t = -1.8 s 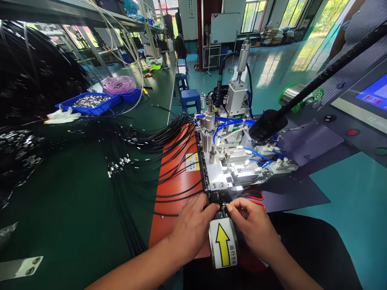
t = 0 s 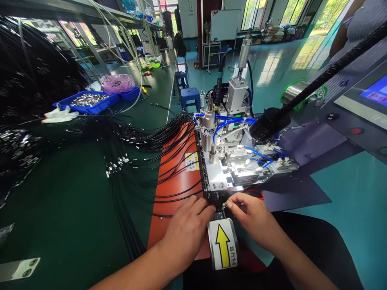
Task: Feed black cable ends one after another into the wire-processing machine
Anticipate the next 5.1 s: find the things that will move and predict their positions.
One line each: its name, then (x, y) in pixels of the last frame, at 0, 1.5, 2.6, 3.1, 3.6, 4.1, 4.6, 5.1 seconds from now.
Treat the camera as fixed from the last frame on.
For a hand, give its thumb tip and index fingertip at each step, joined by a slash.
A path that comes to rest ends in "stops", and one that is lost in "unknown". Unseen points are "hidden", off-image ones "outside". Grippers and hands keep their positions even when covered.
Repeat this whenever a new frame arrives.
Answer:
black cable: (163, 216) (175, 203) stops
black cable: hidden (152, 228) (169, 215) stops
left hand: (208, 215)/(217, 213) (217, 254)/(228, 241) (217, 213)/(218, 217) (216, 211)/(216, 219) (217, 211)/(216, 216) (218, 213)/(214, 221) (220, 216)/(215, 225) (220, 218)/(218, 225)
right hand: (230, 202)/(229, 210) (197, 254)/(196, 264) (243, 219)/(236, 205) (240, 224)/(233, 203) (239, 226)/(232, 207) (234, 210)/(230, 213) (230, 213)/(226, 215) (234, 213)/(231, 213)

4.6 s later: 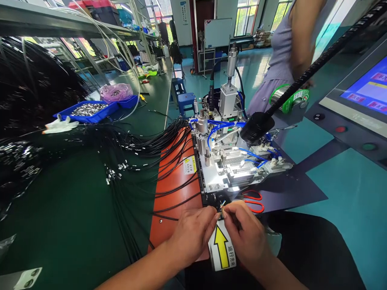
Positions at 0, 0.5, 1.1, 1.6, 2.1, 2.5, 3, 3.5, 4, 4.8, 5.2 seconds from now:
left hand: (217, 217)/(213, 226) (218, 220)/(216, 227) (216, 220)/(216, 227) (215, 220)/(217, 227) (217, 219)/(214, 229) (219, 225)/(215, 235) (216, 218)/(212, 228) (217, 217)/(213, 224) (209, 213)/(218, 210) (209, 216)/(217, 210) (210, 216)/(217, 214)
right hand: (227, 214)/(223, 217) (230, 214)/(228, 214) (229, 212)/(229, 215) (227, 214)/(228, 218) (225, 210)/(226, 215) (223, 209)/(224, 216) (231, 202)/(230, 211) (227, 202)/(230, 214) (226, 200)/(226, 211) stops

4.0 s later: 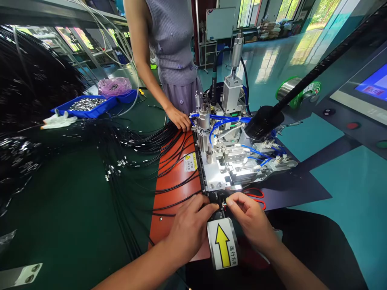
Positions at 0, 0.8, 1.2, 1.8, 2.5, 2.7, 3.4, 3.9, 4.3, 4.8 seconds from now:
black cable: (166, 215) (166, 215) (166, 214) (164, 215) (163, 216) (164, 215) (163, 216) (163, 216) (162, 217) (158, 218)
left hand: (210, 212)/(219, 208) (210, 214)/(218, 208) (211, 214)/(218, 212) (210, 213)/(219, 209) (210, 213)/(218, 210) (209, 215)/(219, 210) (209, 215)/(219, 211) (209, 214)/(219, 211) (210, 214)/(219, 210) (205, 214)/(210, 214)
right hand: (228, 199)/(227, 209) (226, 199)/(227, 208) (227, 199)/(227, 209) (228, 206)/(225, 213) (225, 207)/(226, 217) (227, 206)/(228, 216) (231, 203)/(228, 200) (230, 203)/(224, 204) (230, 201)/(227, 209) (232, 199)/(230, 206)

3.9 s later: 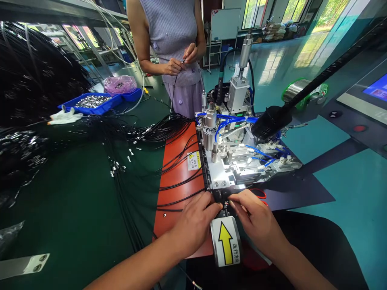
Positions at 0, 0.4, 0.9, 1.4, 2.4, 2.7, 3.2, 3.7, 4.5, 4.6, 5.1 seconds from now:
black cable: (171, 210) (170, 211) (165, 212) (179, 200) stops
left hand: (213, 212)/(222, 210) (213, 212)/(222, 209) (208, 212)/(213, 212) (201, 224)/(212, 206) (219, 214)/(224, 212) (219, 213)/(221, 215) (219, 213)/(221, 216) (219, 214)/(220, 218) (220, 216)/(221, 222) (220, 217)/(221, 223) (215, 211)/(224, 206)
right hand: (233, 202)/(228, 203) (233, 200)/(231, 207) (236, 198)/(234, 205) (183, 288)/(187, 285) (240, 223)/(236, 207) (238, 223)/(233, 204) (238, 227)/(229, 208) (231, 211)/(227, 213) (235, 203)/(238, 218) (232, 204)/(235, 218) (232, 199)/(233, 211)

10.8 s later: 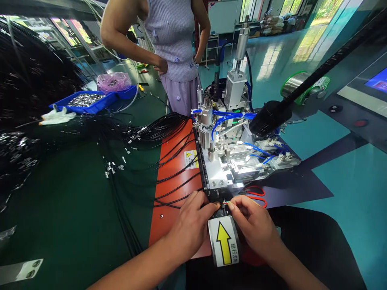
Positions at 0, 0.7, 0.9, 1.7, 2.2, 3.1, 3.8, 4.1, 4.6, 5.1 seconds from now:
black cable: (169, 205) (169, 205) (170, 205) (169, 205) (166, 206) (176, 196) stops
left hand: (211, 211)/(220, 207) (212, 210)/(221, 206) (212, 211)/(220, 206) (209, 212)/(220, 206) (205, 211)/(213, 209) (199, 216)/(205, 217) (219, 217)/(226, 211) (217, 212)/(221, 211) (215, 211)/(219, 214) (215, 211)/(218, 215)
right hand: (230, 204)/(229, 211) (230, 202)/(221, 198) (232, 202)/(224, 200) (230, 200)/(229, 206) (230, 197)/(229, 207) unknown

